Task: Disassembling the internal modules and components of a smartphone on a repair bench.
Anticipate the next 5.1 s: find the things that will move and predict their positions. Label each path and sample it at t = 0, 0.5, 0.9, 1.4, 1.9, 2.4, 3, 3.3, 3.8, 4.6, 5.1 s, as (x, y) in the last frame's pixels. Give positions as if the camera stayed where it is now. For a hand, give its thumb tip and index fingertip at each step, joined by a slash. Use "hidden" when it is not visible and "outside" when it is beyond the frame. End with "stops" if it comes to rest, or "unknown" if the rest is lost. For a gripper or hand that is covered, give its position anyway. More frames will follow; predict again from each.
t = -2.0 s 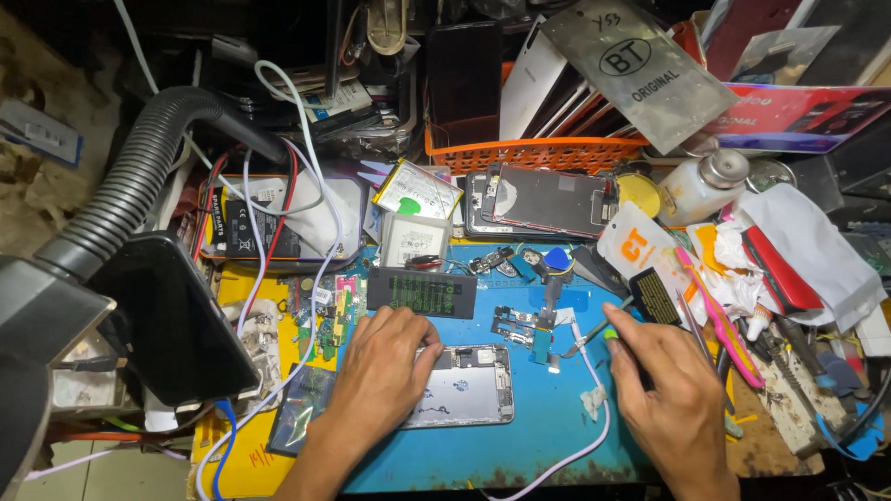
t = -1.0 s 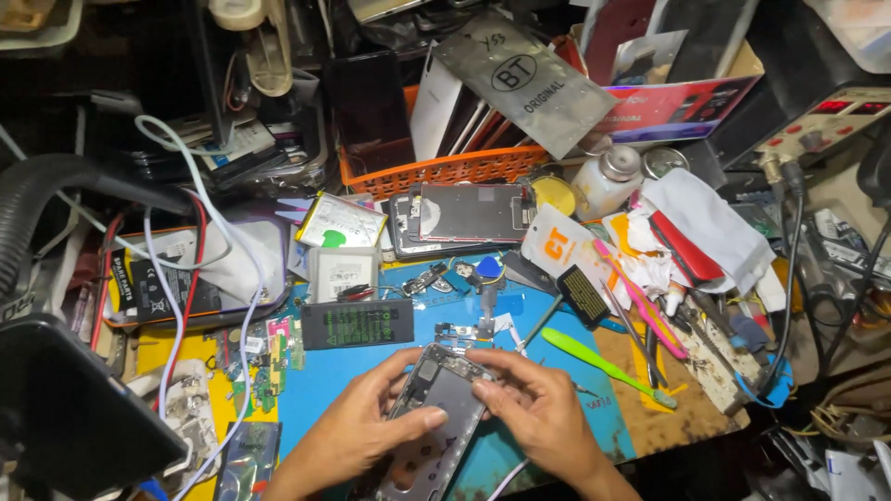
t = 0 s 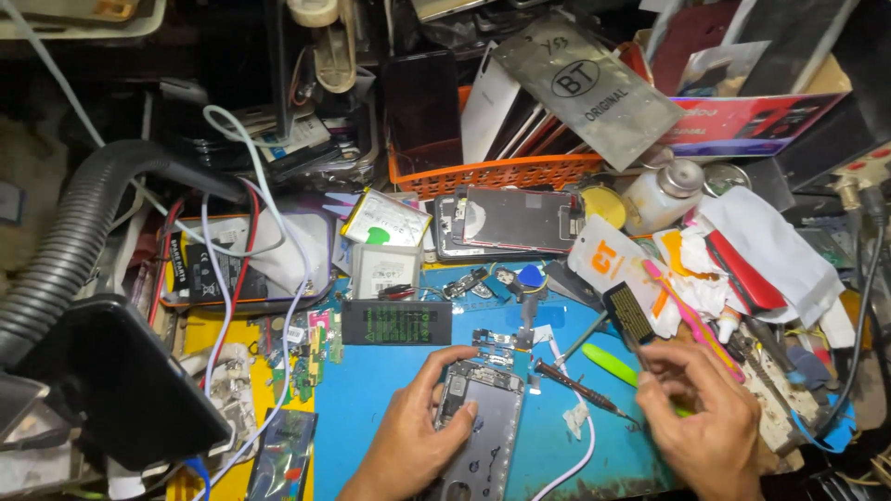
opened silver phone housing: (473, 434) (471, 438) (471, 437) (470, 439) (472, 452) (467, 456) (465, 459) (464, 458) (461, 456) (461, 454) (444, 464)
metal tweezers: (654, 365) (525, 405) (523, 403) (520, 405) (523, 394) (520, 402) (518, 408) (517, 410) (512, 411) (527, 458) (488, 463)
left hand: (476, 402)/(483, 355) (473, 396)/(479, 355) (475, 395)/(478, 358) (474, 390)/(476, 362) (483, 402)/(489, 375) (487, 407)/(492, 385) (486, 409)/(493, 389) (485, 408)/(492, 387) (480, 410)/(489, 378) (469, 410)/(479, 369) (439, 435)/(446, 386)
right hand: (646, 374)/(642, 352) (514, 408)/(508, 392) (509, 404)/(507, 392) (508, 407)/(504, 390) (524, 395)/(523, 389) (523, 402)/(528, 399) (521, 408)/(525, 405) (514, 410)/(523, 407) (496, 407)/(522, 410) (511, 420)/(481, 411) (475, 436)/(474, 435)

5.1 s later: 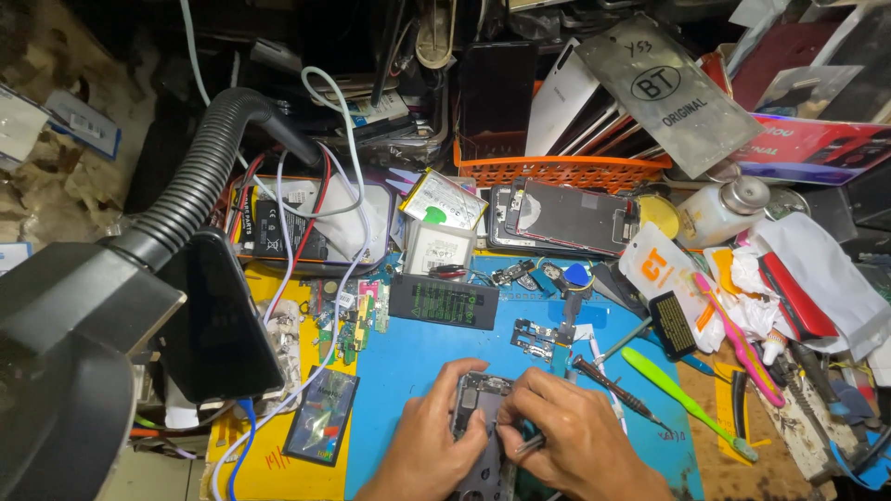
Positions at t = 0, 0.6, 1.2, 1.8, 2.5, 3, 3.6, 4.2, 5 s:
opened silver phone housing: (480, 443) (469, 431) (550, 368) (551, 364) (566, 387) (565, 395) (562, 403) (562, 399) (500, 286)
metal tweezers: (529, 445) (552, 365) (626, 306) (615, 318) (606, 339) (589, 358) hidden hidden (626, 350)
left hand: (478, 415)/(487, 369) (461, 392)/(471, 350) (521, 270)/(576, 283) (520, 281)/(564, 286) (539, 303)/(573, 307) (548, 311)/(577, 321) (553, 314)/(579, 343) (566, 370)/(584, 312) (543, 322)/(554, 323)
right hand: (513, 420)/(514, 419) (520, 363)/(513, 347) (598, 303)/(597, 278) (597, 312)/(585, 295) (582, 325)/(574, 314) (571, 326)/(578, 337) (599, 337)/(610, 319) (600, 301)/(603, 295) (606, 336)/(614, 314)

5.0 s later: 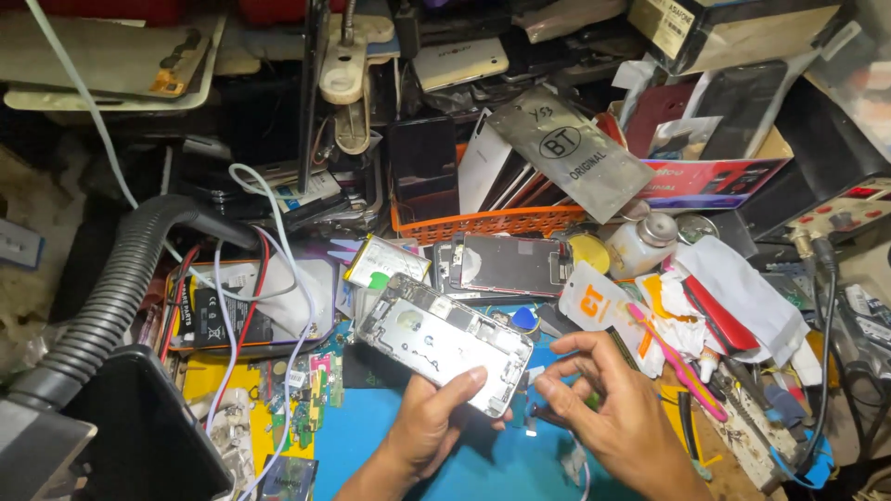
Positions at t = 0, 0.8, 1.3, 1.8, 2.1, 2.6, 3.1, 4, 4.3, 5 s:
opened silver phone housing: (444, 344) (451, 355) (461, 361) (455, 359) (453, 358) (452, 355) (450, 356) (443, 351) (451, 355) (451, 356)
metal tweezers: (568, 391) (569, 404) (561, 406) (556, 414) (553, 420) (553, 419) (555, 420) (672, 362) (676, 378) (676, 378)
green toothbrush: (653, 437) (653, 437) (653, 437) (653, 437) (653, 437) (653, 437) (653, 437) (653, 437) (657, 417) (630, 421)
left hand: (487, 375)/(500, 372) (500, 390)/(524, 397) (506, 397)/(527, 414) (504, 393)/(526, 413) (504, 392)/(520, 412) (515, 401)/(518, 402) (514, 401)/(519, 400) (508, 402)/(517, 406) (512, 405)/(525, 412) (516, 411)/(524, 414)
right hand: (547, 380)/(554, 357) (551, 400)/(550, 396) (546, 403)/(545, 398) (540, 409)/(538, 402) (537, 407)/(535, 402) (536, 413)/(527, 401) (543, 424)/(526, 409) (656, 368)/(652, 347) (637, 436)/(632, 418) (684, 366)/(684, 346)

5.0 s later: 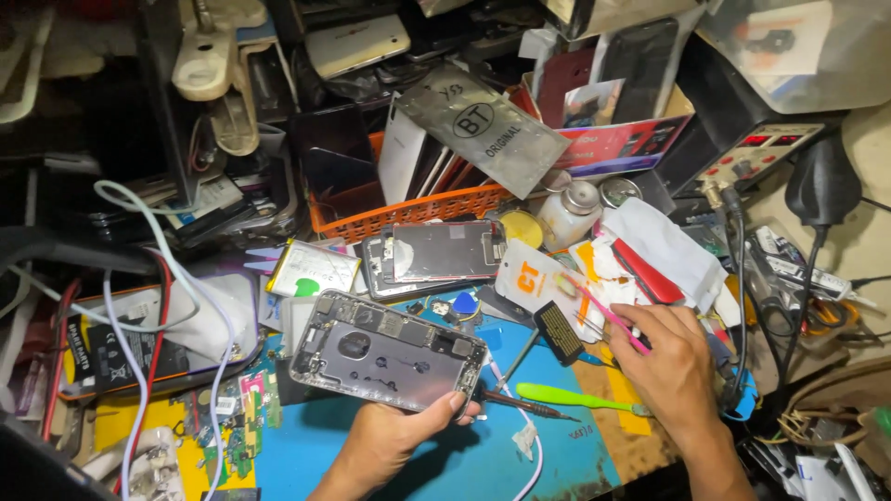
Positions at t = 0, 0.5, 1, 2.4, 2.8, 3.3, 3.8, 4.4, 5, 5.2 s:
opened silver phone housing: (388, 355) (399, 358) (418, 367) (399, 368) (410, 379) (406, 368) (402, 366) (405, 369) (411, 368) (405, 361)
pink toothbrush: (606, 312) (528, 389) (560, 414) (590, 396) (554, 402) (553, 408) (540, 412) (542, 418) (558, 411) (590, 379)
left hand: (458, 400)/(468, 401) (465, 402)/(479, 408) (480, 414)/(489, 411) (450, 418)/(475, 408) (442, 438)/(470, 408) (466, 409)/(481, 415) (468, 414)/(482, 414) (469, 412)/(482, 418) (456, 438)/(478, 407) (467, 409)/(481, 415)
right hand: (618, 329)/(616, 309) (553, 406)/(536, 370) (553, 420)/(532, 393) (590, 408)/(574, 374) (555, 419)/(521, 390) (570, 414)/(532, 387) (555, 413)/(525, 389) (566, 413)/(528, 390) (559, 431)/(531, 402) (584, 407)/(556, 379)

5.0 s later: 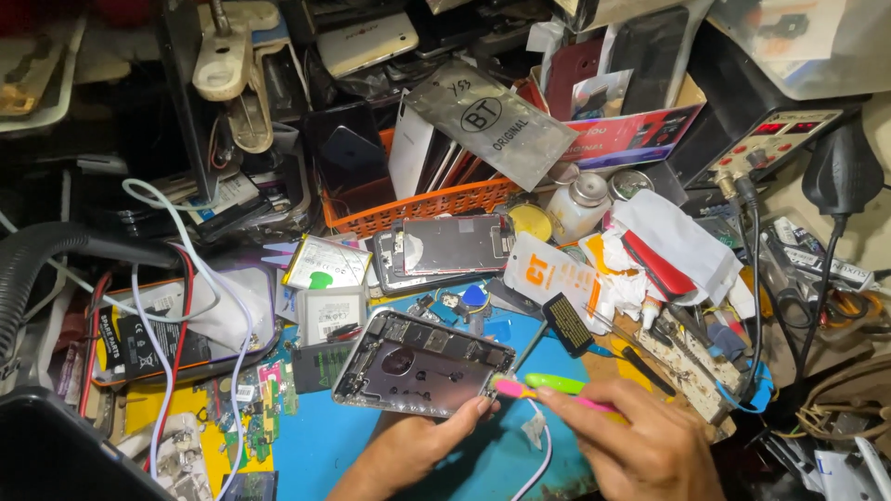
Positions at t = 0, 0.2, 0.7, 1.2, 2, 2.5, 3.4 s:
pink toothbrush: (560, 398) (590, 365) (562, 391) (563, 387) (594, 357) (578, 358) (556, 387)
left hand: (468, 433)/(489, 403) (477, 404)/(492, 411) stops
right hand: (569, 425)/(540, 395) (593, 400)/(564, 373) (568, 422)/(535, 391) (595, 398)/(548, 374) (590, 370)/(579, 342) (584, 373)/(572, 343) (571, 414)/(543, 384)

